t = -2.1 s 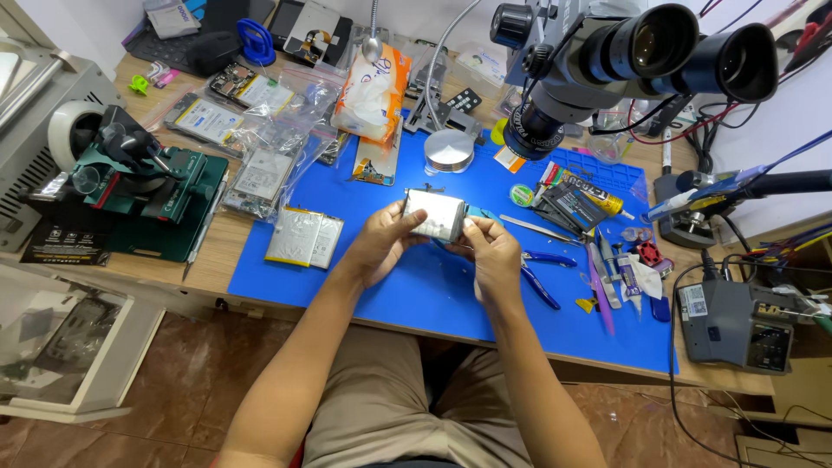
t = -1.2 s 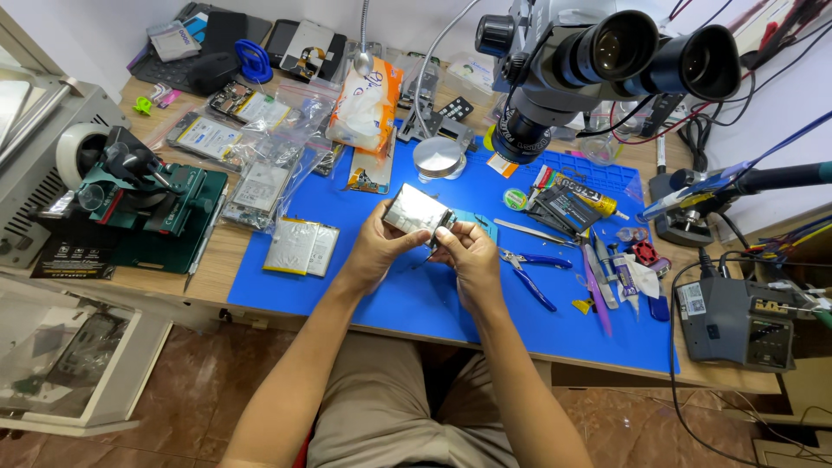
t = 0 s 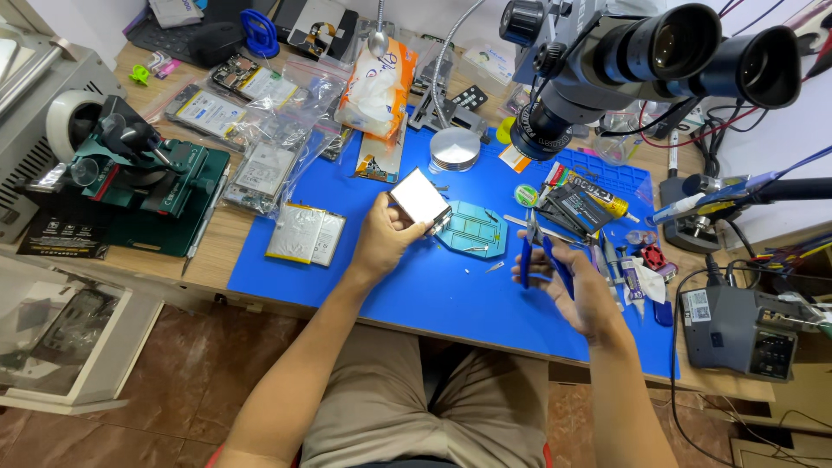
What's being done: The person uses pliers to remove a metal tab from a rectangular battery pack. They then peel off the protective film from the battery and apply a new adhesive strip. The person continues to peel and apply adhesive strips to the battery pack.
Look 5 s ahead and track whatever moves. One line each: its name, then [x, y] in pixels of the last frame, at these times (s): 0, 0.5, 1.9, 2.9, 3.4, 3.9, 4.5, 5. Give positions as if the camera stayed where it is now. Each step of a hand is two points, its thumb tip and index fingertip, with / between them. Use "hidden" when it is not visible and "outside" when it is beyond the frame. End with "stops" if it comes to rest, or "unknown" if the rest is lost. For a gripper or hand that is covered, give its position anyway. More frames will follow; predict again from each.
blue-handled cutting pliers: [539, 254] [494, 242] [477, 244] [473, 246] [480, 243] [484, 250] [469, 251] [468, 251]
left hand: [428, 224]/[407, 199] [432, 225]/[410, 199] [440, 232]/[421, 204] [439, 235]/[421, 208] [434, 228]/[414, 203] [435, 229]/[413, 203] [438, 230]/[417, 207] [438, 233]/[417, 209]
right hand: [552, 250]/[521, 227] [495, 261]/[494, 228] [468, 251]/[491, 252] [462, 252]/[480, 233] [467, 244]/[477, 239] [474, 259]/[482, 230] [467, 258]/[473, 229] [464, 260]/[473, 230]

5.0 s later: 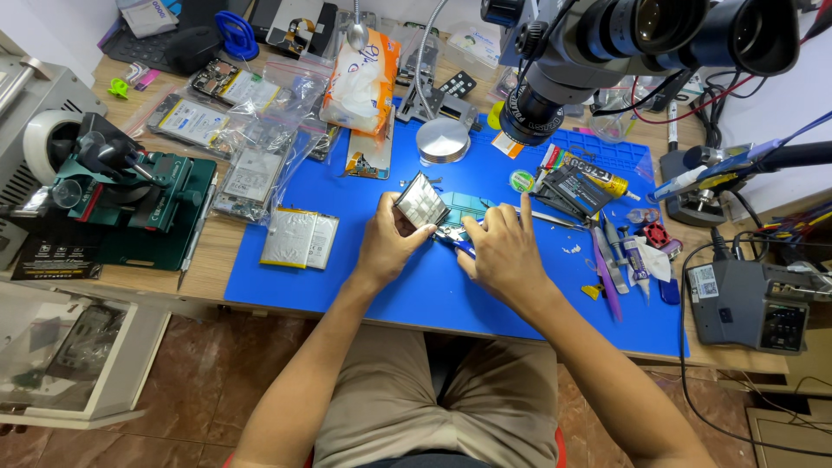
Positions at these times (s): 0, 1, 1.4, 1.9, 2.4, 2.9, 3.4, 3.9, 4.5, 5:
rectangular phone battery: [420, 204] [419, 204] [421, 204] [414, 198] [403, 193] [388, 229] [381, 228] stops
blue-handled cutting pliers: [464, 243] [455, 245] [454, 244] [501, 239] [532, 235] [571, 232] stops
thin black battery end strip: hidden hidden hidden [423, 249] [423, 249] [487, 193] [483, 178] [477, 182] stops
left hand: [431, 228]/[408, 205] [434, 228]/[410, 204] [433, 230]/[409, 205] [430, 221]/[404, 198] [411, 217]/[395, 187] [374, 243]/[372, 213] [481, 166]/[481, 171] [471, 171]/[475, 172] stops
right hand: [461, 252]/[467, 221] [457, 257]/[469, 235] [462, 256]/[471, 245] [486, 244]/[505, 220] [496, 228]/[501, 221] [477, 189]/[474, 190] [492, 180]/[489, 177] [491, 181]/[483, 186] stops

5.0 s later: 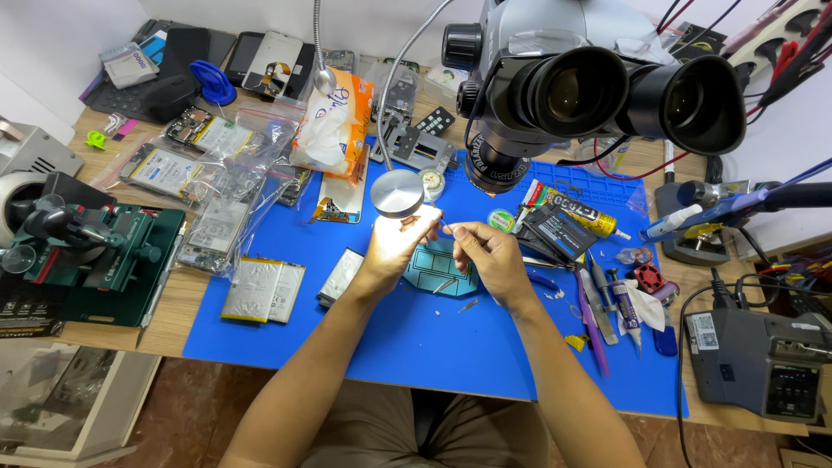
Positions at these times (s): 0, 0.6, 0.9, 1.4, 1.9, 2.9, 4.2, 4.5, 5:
rectangular phone battery: [342, 277] [342, 277] [342, 277] [342, 277] [342, 277] [342, 277] [342, 277] [353, 278] [388, 297]
thin black battery end strip: [442, 225] [442, 223] [441, 222] [442, 226] [449, 219] [448, 227] [469, 250] [467, 253] [427, 284]
left hand: [440, 215]/[441, 212] [445, 216]/[444, 216] [442, 217]/[446, 223] [431, 203]/[434, 210] [435, 211]/[441, 200] [439, 214]/[443, 216] [352, 240]/[344, 229] [368, 310]/[337, 262] [363, 276]/[377, 290]
right hand: [456, 228]/[448, 233] [455, 232]/[450, 235] [452, 233]/[447, 237] [451, 238]/[448, 241] [460, 230]/[459, 228] [462, 227]/[457, 230] [449, 243]/[446, 241] [447, 246]/[443, 244] [401, 293]/[400, 278]

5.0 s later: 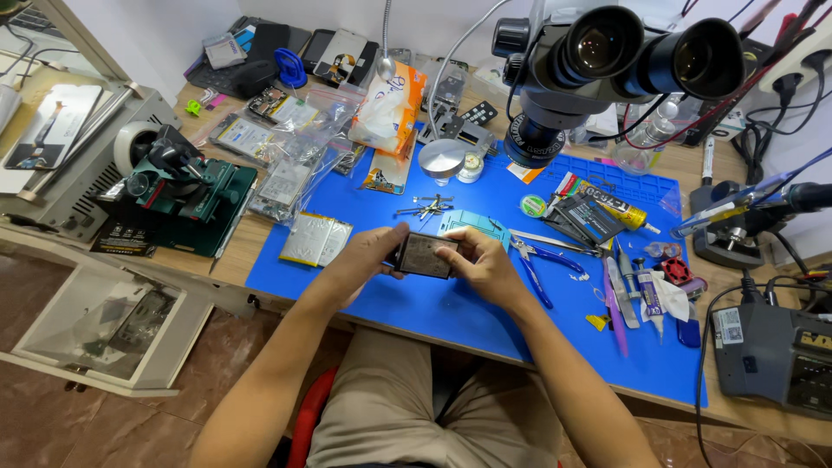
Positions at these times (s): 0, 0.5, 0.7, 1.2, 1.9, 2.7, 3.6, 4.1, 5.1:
rectangular phone battery: [425, 256] [428, 269] [425, 276] [426, 275] [431, 277] [436, 283] [433, 278] [435, 268] [387, 262]
thin black battery end strip: [462, 248] [426, 240] [432, 250] [435, 251] [438, 252] [442, 258] [437, 254] [441, 253] [385, 244]
left hand: [408, 226]/[417, 246] [422, 249]/[423, 236] [429, 254]/[428, 242] [431, 252]/[433, 241] [437, 252]/[440, 241] [440, 252]/[444, 252] [443, 257]/[441, 233] [445, 254]/[448, 249] [384, 263]/[387, 222]
right hand: [438, 252]/[437, 240] [439, 254]/[436, 245] [448, 250]/[444, 248] [448, 249]/[443, 247] [452, 257]/[449, 256] [450, 260]/[452, 264] [449, 261]/[452, 262] [451, 261]/[452, 259] [409, 252]/[409, 253]

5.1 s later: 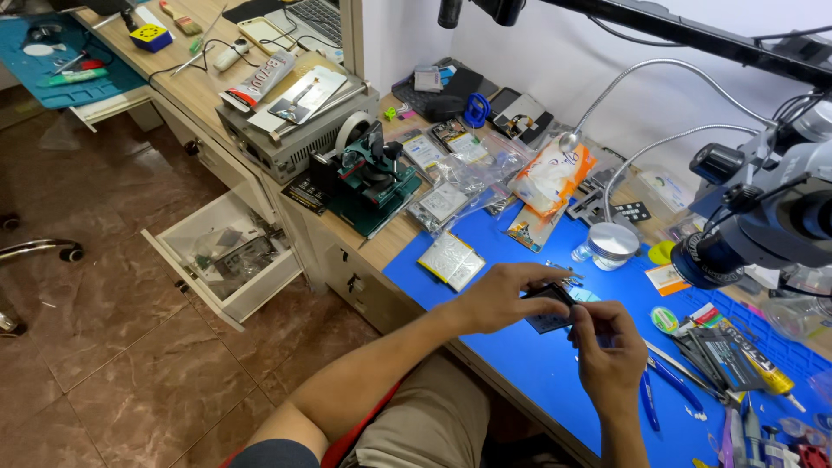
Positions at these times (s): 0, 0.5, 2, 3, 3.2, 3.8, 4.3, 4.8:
rectangular phone battery: [549, 308] [539, 345] [400, 228] [417, 267] [424, 274] [423, 249] [428, 255] [431, 263]
thin black battery end strip: [562, 292] [565, 332] [402, 212] [434, 252] [444, 255] [437, 229] [434, 234] [443, 229]
piece of clear adhesive tape: hidden hidden [334, 159] [444, 220] [444, 205] [438, 224] [443, 228] hidden
left hand: [564, 309]/[574, 274] [343, 149]/[338, 145] [330, 162]/[331, 162] [430, 256]/[439, 220] [440, 263]/[433, 193] [426, 221]/[433, 216] [436, 236]/[435, 223] [441, 255]/[444, 253]
right hand: [579, 310]/[576, 311] [576, 343]/[570, 343] [417, 217]/[418, 213] [444, 221]/[445, 217] [455, 218]/[454, 222] [448, 234]/[451, 240] [445, 238]/[452, 236] [452, 263]/[441, 245]

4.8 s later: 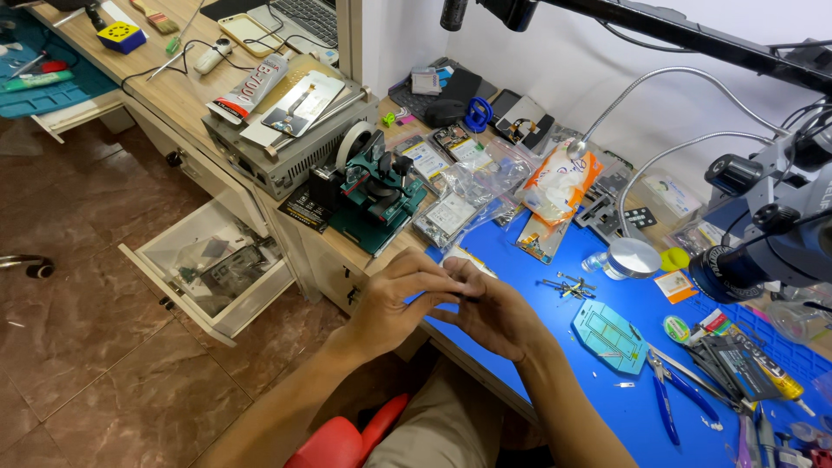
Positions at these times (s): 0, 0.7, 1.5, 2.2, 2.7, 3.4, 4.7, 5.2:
rectangular phone battery: [442, 294] [455, 270] [467, 276] [451, 287] [487, 342] [491, 309] [507, 325] [496, 325]
thin black battery end strip: [449, 253] [461, 244] [473, 249] [455, 261] [497, 317] [504, 286] hidden [498, 298]
piece of clear adhesive tape: hidden hidden [322, 174] [454, 236] [518, 290] [528, 295] hidden hidden
left hand: [457, 288]/[462, 287] [323, 163]/[316, 159] [317, 178]/[315, 182] [451, 296]/[451, 232] [495, 340]/[515, 276] [506, 315]/[502, 294] [526, 337]/[524, 330] [500, 309]/[489, 295]
right hand: [461, 290]/[445, 269] [469, 268]/[462, 263] [482, 275]/[474, 272] [467, 288]/[460, 278] [519, 294]/[515, 280] [542, 308]/[537, 309] [522, 321]/[516, 328] [520, 349]/[515, 330]

